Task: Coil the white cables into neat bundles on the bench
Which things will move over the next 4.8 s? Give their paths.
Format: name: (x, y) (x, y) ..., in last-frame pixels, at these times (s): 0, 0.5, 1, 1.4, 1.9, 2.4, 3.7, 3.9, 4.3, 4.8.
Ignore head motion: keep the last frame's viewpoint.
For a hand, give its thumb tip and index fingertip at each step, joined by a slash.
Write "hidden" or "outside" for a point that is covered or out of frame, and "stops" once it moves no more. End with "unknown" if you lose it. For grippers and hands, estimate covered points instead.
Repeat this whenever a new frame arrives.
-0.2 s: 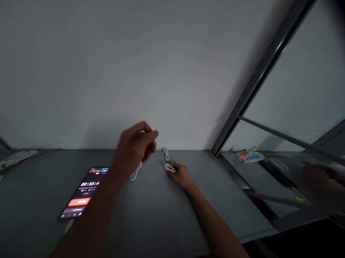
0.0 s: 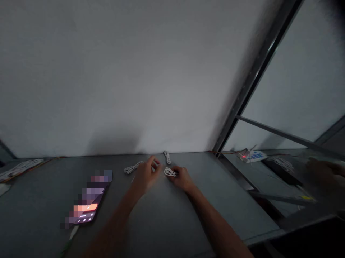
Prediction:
white USB cable: (170, 172) (169, 174) (168, 173) (169, 172) (166, 176) (165, 179) (165, 172) (165, 172) (165, 176) (165, 175)
left hand: (160, 163)/(159, 164) (154, 176)/(158, 172) (154, 175)/(156, 175) (153, 173)/(155, 173) (155, 173)/(157, 173) (159, 167)/(159, 172) (162, 168)/(161, 173) (162, 170)/(161, 165) (164, 172)/(162, 172) (158, 168)/(159, 170)
right hand: (169, 175)/(168, 174) (170, 177)/(168, 178) (170, 176)/(167, 175) (169, 175)/(168, 174) (167, 180)/(164, 177) (168, 183)/(163, 177) (165, 173)/(166, 165) (165, 171)/(166, 165) (164, 173)/(162, 170) (166, 171)/(165, 169)

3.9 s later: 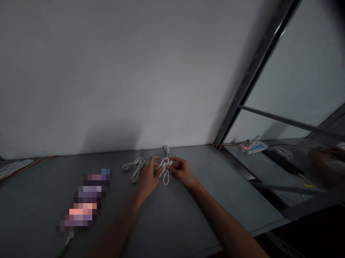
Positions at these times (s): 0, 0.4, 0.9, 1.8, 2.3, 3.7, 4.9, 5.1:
left hand: (162, 167)/(161, 161) (164, 168)/(162, 169) (158, 165)/(159, 167) (133, 160)/(132, 158) (149, 162)/(150, 162) (160, 169)/(163, 170) (166, 171)/(163, 170) (167, 171)/(165, 170)
right hand: (166, 167)/(166, 162) (165, 170)/(163, 167) (166, 168)/(166, 165) (206, 155)/(207, 152) (198, 148)/(195, 151) (163, 169)/(166, 171) (165, 173)/(166, 175) (165, 174)/(166, 175)

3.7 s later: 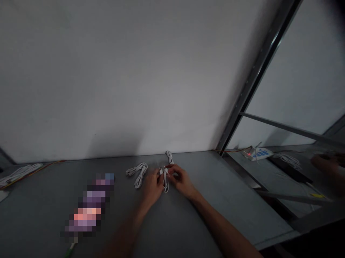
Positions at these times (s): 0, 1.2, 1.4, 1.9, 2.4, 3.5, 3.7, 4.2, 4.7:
left hand: (163, 175)/(166, 176) (170, 176)/(166, 176) (170, 177)/(169, 175) (164, 171)/(161, 173) (159, 163)/(161, 172) (167, 171)/(163, 175) (166, 174)/(163, 177) (166, 178)/(167, 173) (164, 175)/(164, 175)
right hand: (166, 174)/(169, 177) (168, 178)/(169, 180) (168, 180)/(169, 181) (170, 177)/(173, 177) (171, 172)/(176, 172) (172, 168)/(173, 171) (175, 164)/(176, 170) (170, 172)/(171, 175) (169, 173)/(171, 176)

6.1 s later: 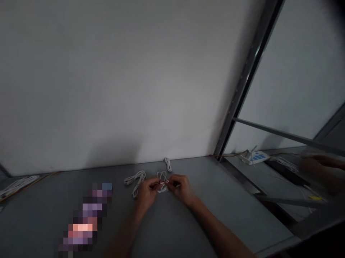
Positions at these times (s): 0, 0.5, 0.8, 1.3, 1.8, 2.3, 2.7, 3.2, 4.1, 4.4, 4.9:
white USB cable: (162, 182) (162, 183) (163, 184) (164, 184) (165, 181) (166, 178) stops
left hand: (162, 184)/(164, 184) (161, 184)/(163, 183) (162, 182)/(161, 183) (156, 187)/(158, 189) (160, 187)/(162, 190) (164, 180)/(162, 182) (167, 180)/(161, 181) (166, 181)/(161, 172) (167, 190)/(174, 186) (166, 193)/(169, 195) (164, 183)/(166, 185)
right hand: (166, 183)/(171, 189) (165, 183)/(172, 188) (166, 178)/(170, 181) (174, 179)/(174, 184) (166, 179)/(170, 180) (168, 180)/(168, 179) (167, 175)/(166, 182) (170, 174)/(160, 182) (168, 178)/(163, 189) (163, 183)/(160, 188) (165, 178)/(164, 189)

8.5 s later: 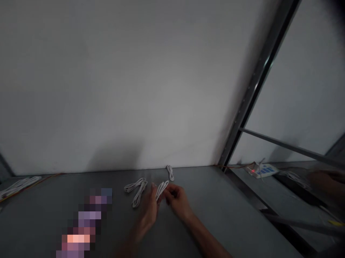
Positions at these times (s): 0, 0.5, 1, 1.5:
right hand: (162, 189)/(162, 198) (158, 196)/(158, 200) (162, 188)/(163, 200) (163, 187)/(163, 198)

